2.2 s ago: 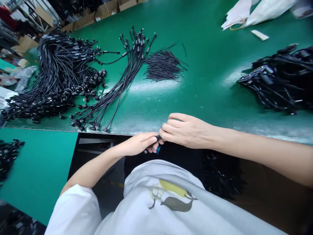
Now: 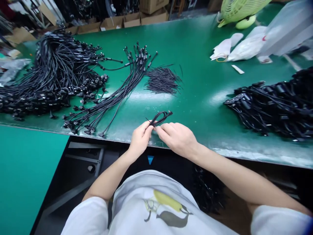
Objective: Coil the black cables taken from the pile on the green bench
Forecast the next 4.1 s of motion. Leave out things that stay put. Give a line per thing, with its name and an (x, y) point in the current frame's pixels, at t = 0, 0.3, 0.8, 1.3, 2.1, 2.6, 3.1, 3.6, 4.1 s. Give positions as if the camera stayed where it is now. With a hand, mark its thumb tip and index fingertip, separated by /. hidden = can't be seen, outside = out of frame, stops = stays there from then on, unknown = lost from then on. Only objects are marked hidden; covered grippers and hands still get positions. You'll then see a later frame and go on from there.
black cable: (156, 122) (153, 138) (154, 146) (157, 145) (157, 145) (158, 115) (166, 112) (158, 124) (166, 128)
black twist tie: (150, 122) hidden hidden hidden hidden (153, 119) (166, 114) (158, 125) hidden
left hand: (153, 126)/(158, 124) (158, 134)/(158, 141) (163, 137)/(162, 145) (168, 137)/(161, 142) (166, 134)/(161, 140) (154, 118)/(158, 111) (154, 134)/(161, 137) (163, 134)/(159, 113) (163, 130)/(168, 129)
right hand: (159, 131)/(156, 131) (159, 137)/(157, 135) (161, 139)/(164, 140) (166, 136)/(170, 140) (165, 134)/(168, 136) (154, 119)/(158, 128) (165, 117)/(167, 128) (158, 126)/(164, 135) (160, 133)/(168, 140)

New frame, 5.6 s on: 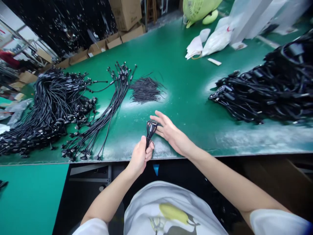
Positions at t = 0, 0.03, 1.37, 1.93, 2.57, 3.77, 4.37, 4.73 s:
black cable: hidden hidden hidden hidden (117, 101) (114, 122) (108, 115) (113, 115)
left hand: (147, 134)/(154, 146) (146, 133)/(154, 145) (96, 125)/(95, 120) (108, 134)/(108, 132) (102, 136)/(101, 129) (97, 139)/(105, 133) (81, 132)/(84, 122) (95, 129)/(98, 122)
right hand: (162, 125)/(154, 116) (162, 126)/(155, 116) (168, 112)/(169, 111) (111, 123)/(113, 123) (118, 96)/(119, 97) (146, 129)/(147, 130) (165, 128)/(159, 123) (167, 128)/(161, 123)

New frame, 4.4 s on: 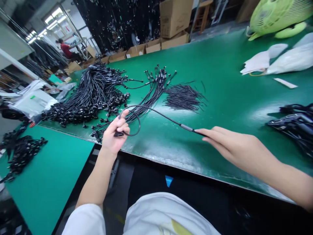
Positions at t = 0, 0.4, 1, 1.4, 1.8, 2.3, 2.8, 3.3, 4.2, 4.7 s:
black cable: (148, 109) (152, 110) (170, 138) (176, 148) (185, 158) (187, 155) (188, 152) (161, 133) (183, 149) (184, 152)
left hand: (120, 118)/(125, 110) (132, 118)/(137, 113) (165, 136)/(169, 148) (174, 148)/(174, 156) (183, 158)/(189, 171) unknown
right hand: (206, 139)/(197, 132) (209, 139)/(200, 132) (179, 131)/(177, 138) (180, 132)/(173, 133) (193, 122)/(181, 129) (184, 122)/(177, 133) (191, 117)/(183, 130) (164, 149)/(163, 146) (180, 134)/(181, 141) (183, 132)/(178, 140)

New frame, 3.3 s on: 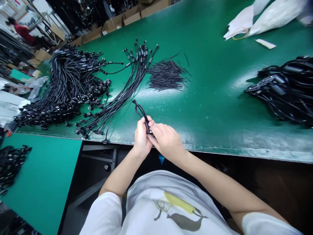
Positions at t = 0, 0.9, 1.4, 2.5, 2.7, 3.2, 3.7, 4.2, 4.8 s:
black cable: (145, 119) (166, 131) (167, 135) (167, 137) (146, 122) (147, 124) (147, 124) (167, 132) (149, 123)
left hand: (145, 118)/(150, 121) (162, 132)/(167, 132) (163, 129)/(176, 134) (172, 137)/(172, 141) (152, 120)/(153, 127) (145, 117)/(148, 127) (151, 120)/(154, 130) (171, 133)/(171, 138) (146, 118)/(152, 124)
right hand: (149, 135)/(149, 131) (161, 117)/(164, 124) (163, 114)/(161, 124) (157, 120)/(163, 130) (158, 122)/(155, 121) (160, 129)/(157, 125) (166, 127)/(162, 122) (160, 118)/(168, 124) (156, 140)/(153, 136)

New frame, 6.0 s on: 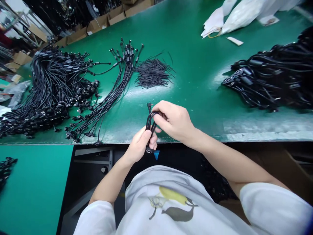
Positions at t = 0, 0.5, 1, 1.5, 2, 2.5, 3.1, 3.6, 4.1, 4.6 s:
black cable: (151, 127) (151, 131) (151, 137) (157, 137) (144, 120) (140, 120) (147, 125) (154, 143) (144, 125) (143, 139)
black twist tie: (171, 57) (171, 57) (171, 57) (171, 57) (171, 57) (172, 79) hidden hidden (145, 124) (143, 137)
left hand: (151, 129)/(157, 133) (148, 132)/(156, 136) (153, 133)/(155, 142) (156, 136)/(157, 144) (143, 121)/(146, 129) (138, 120)/(144, 125) (146, 130)/(153, 126) (155, 137)/(162, 137) (140, 123)/(149, 115) (131, 119)/(153, 127)
right hand: (154, 114)/(151, 117) (158, 118)/(154, 117) (155, 135)/(154, 133) (158, 133)/(163, 135) (174, 56)/(177, 64) (171, 77)/(170, 80) (149, 136)/(147, 136) (159, 139)/(164, 138) (145, 124)/(152, 132) (148, 133)/(152, 139)

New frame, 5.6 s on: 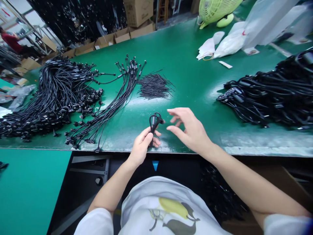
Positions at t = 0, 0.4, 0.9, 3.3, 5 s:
black cable: (154, 127) (165, 133) (168, 131) hidden hidden
black cable: hidden hidden hidden (106, 105) (127, 122)
left hand: (154, 133)/(158, 128) (169, 140)/(169, 137) (170, 134)/(174, 142) (92, 110)/(95, 111) (121, 135)/(127, 131)
right hand: (166, 127)/(163, 121) (161, 122)/(166, 124) (164, 116)/(159, 114) (168, 95)/(168, 96) (133, 132)/(138, 135)

